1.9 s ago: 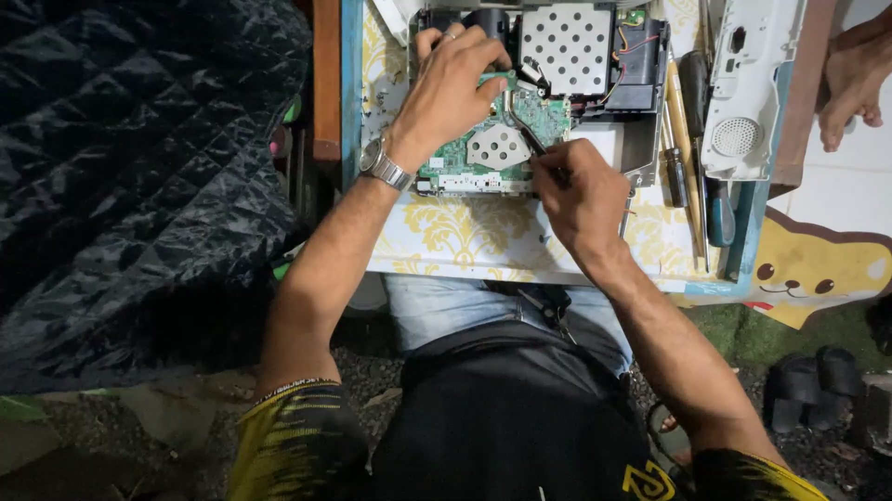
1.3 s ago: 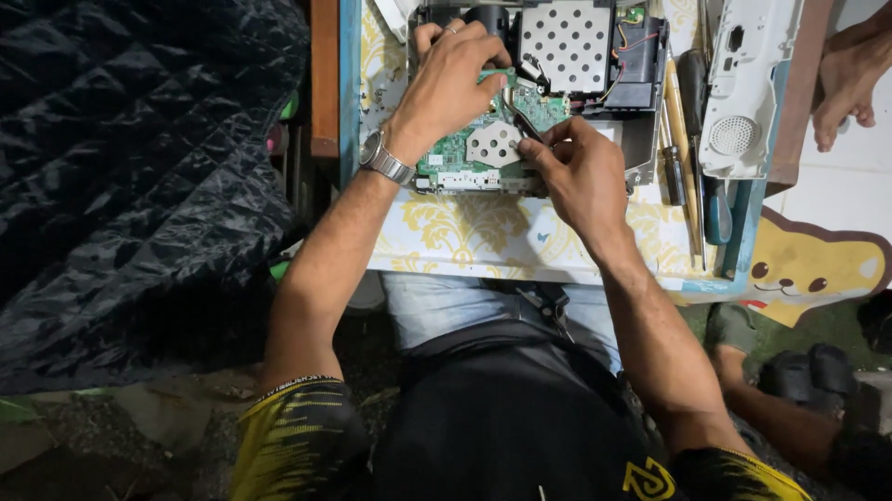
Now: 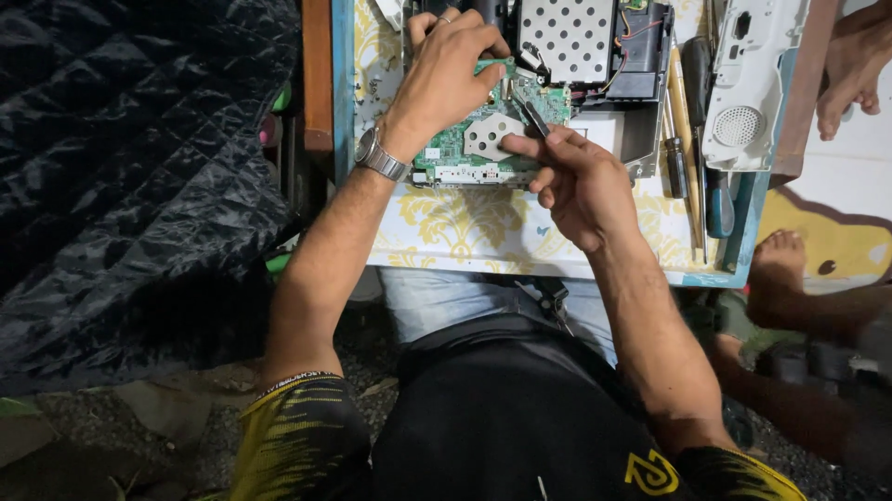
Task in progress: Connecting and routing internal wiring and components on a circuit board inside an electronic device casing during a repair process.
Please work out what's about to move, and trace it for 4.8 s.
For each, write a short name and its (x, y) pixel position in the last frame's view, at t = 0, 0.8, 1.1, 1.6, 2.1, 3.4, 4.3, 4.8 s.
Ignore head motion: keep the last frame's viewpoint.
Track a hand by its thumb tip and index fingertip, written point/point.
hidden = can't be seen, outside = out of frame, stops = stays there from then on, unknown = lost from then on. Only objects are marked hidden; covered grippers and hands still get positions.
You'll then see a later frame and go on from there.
curved metal tweezers: (531, 116) (527, 120) (529, 119) (529, 115) (531, 115) (683, 132) (681, 134) (672, 134)
left hand: (501, 69)/(505, 59) (503, 63)/(507, 55) (505, 66)/(505, 56) (510, 76)/(512, 75) (511, 94)/(511, 80) (519, 92)/(513, 80) (516, 86)/(504, 81) (503, 100)/(505, 69)
right hand: (548, 139)/(548, 141) (525, 136)/(535, 134) (530, 136)/(541, 125) (535, 136)/(543, 134) (536, 138)/(541, 138) (685, 141)/(689, 139) (678, 142)/(688, 131) (670, 147)/(684, 135)

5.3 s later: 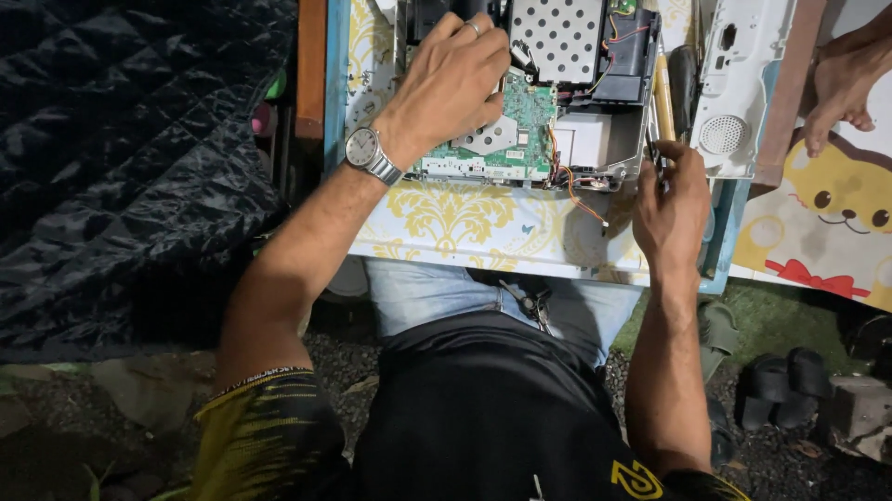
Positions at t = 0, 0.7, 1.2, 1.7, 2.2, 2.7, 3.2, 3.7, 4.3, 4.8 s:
curved metal tweezers: (654, 150) hidden hidden hidden hidden hidden hidden (650, 154) (641, 162) (665, 128)
left hand: (499, 91)/(497, 64) (409, 56)/(425, 47) (441, 101)/(388, 39) (440, 106)/(387, 46) (440, 103)/(389, 37) (437, 86)/(385, 44) (437, 98)/(383, 49) (415, 93)/(389, 52) (440, 109)/(437, 84) (516, 117)/(516, 90)
right hand: (650, 163)/(658, 147) (509, 113)/(510, 100) (499, 116)/(504, 107) (503, 138)/(498, 103) (610, 91)/(626, 67) (629, 98)/(653, 84) (627, 117)/(656, 86) (722, 168)/(716, 162) (631, 179)/(641, 185) (666, 157)/(678, 139)

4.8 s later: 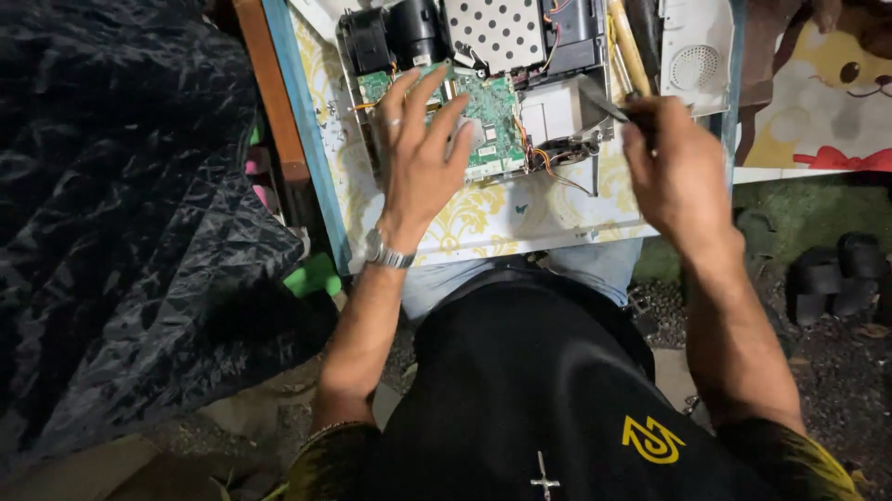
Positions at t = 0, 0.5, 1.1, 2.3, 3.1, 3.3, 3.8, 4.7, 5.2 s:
curved metal tweezers: (615, 111) (585, 97) (550, 80) (540, 77) (557, 81) (556, 81) (549, 84) (515, 71) (528, 77)
left hand: (477, 123)/(469, 97) (480, 103)/(476, 84) (484, 97)/(481, 84) (481, 88)/(482, 90) stops
right hand: (628, 129)/(638, 107) (570, 83)/(576, 83) (556, 88)/(564, 92) (587, 75)/(562, 83) (572, 97)/(564, 77) (568, 95)/(564, 74) (558, 101)/(556, 81) (544, 81)/(525, 70) (550, 95)/(540, 76)

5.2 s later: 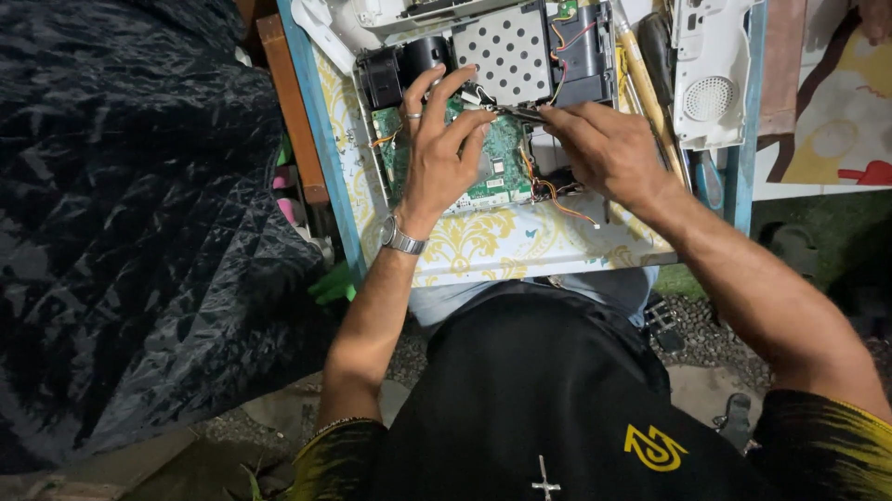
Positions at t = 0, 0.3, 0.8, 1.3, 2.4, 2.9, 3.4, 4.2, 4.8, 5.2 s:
curved metal tweezers: (528, 116) (529, 114) (525, 122) (525, 126) (524, 118) (517, 107) (516, 112) (520, 123) (515, 127) (532, 130)
left hand: (486, 120)/(492, 121) (486, 120)/(486, 119) (469, 109)/(470, 106) stops
right hand: (554, 127)/(544, 110) (558, 130)/(552, 115) (539, 140)/(537, 115) (528, 138)/(546, 128) (540, 132)/(540, 110) (552, 106)/(534, 87) (563, 111)/(531, 98) (529, 139)/(525, 118) (520, 145)/(525, 126) (533, 145)/(539, 121)

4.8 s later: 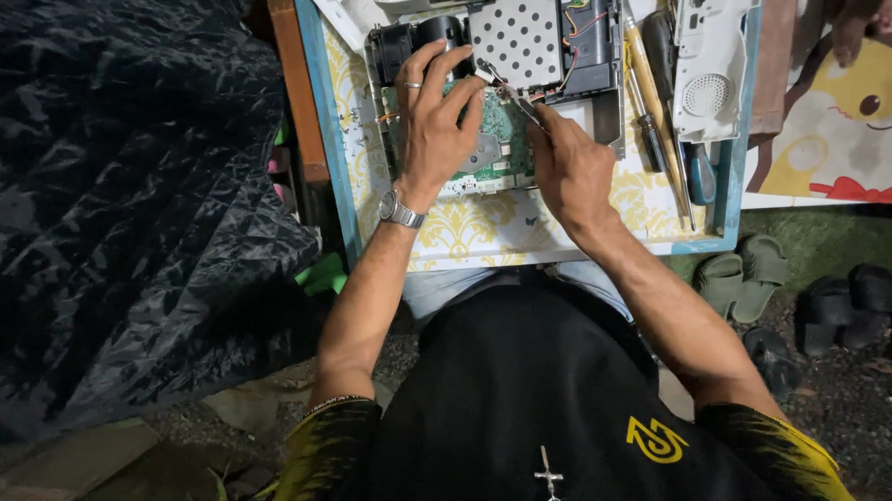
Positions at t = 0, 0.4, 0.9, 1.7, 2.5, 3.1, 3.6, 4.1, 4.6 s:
curved metal tweezers: (527, 109) (544, 112) (533, 103) (535, 104) (562, 100) (603, 132) (626, 127) (664, 145) (627, 153)
left hand: (480, 86)/(480, 83) (481, 88)/(480, 83) (481, 87)/(481, 84) (480, 88)/(480, 85) (513, 105)/(493, 88) (497, 96)/(479, 100) (495, 107)/(486, 109) (501, 117)/(486, 122) (437, 142)/(426, 142)
right hand: (531, 127)/(537, 108) (545, 126)/(551, 103) (537, 114)/(541, 105) (554, 120)/(549, 119) (575, 113)/(582, 109) (616, 142)/(617, 151) (643, 143)/(642, 149) (662, 150)/(667, 146) (631, 162)/(643, 160)

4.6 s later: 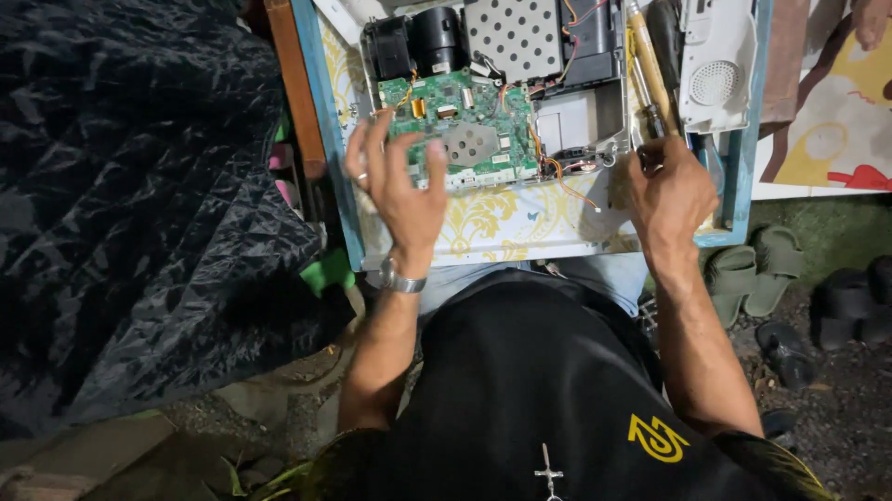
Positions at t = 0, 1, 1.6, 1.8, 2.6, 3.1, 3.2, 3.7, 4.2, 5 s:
curved metal tweezers: (631, 146) hidden hidden hidden hidden hidden hidden (622, 164) stops
left hand: (434, 138)/(423, 138) (422, 123)/(363, 93) (406, 134)/(370, 113) (409, 134)/(369, 113) (398, 152)/(369, 120) (418, 162)/(370, 127) (420, 162)/(373, 129) (387, 174)/(367, 145) (347, 177)/(346, 169) (335, 152)/(334, 145)
right hand: (636, 155)/(648, 153) (529, 119)/(617, 46) (528, 117)/(614, 44) (527, 116)/(612, 44) (555, 133)/(613, 54) (611, 122)/(627, 81) (603, 134)/(624, 86) (695, 139)/(695, 137) (680, 170)/(695, 161) (679, 173)/(687, 166)

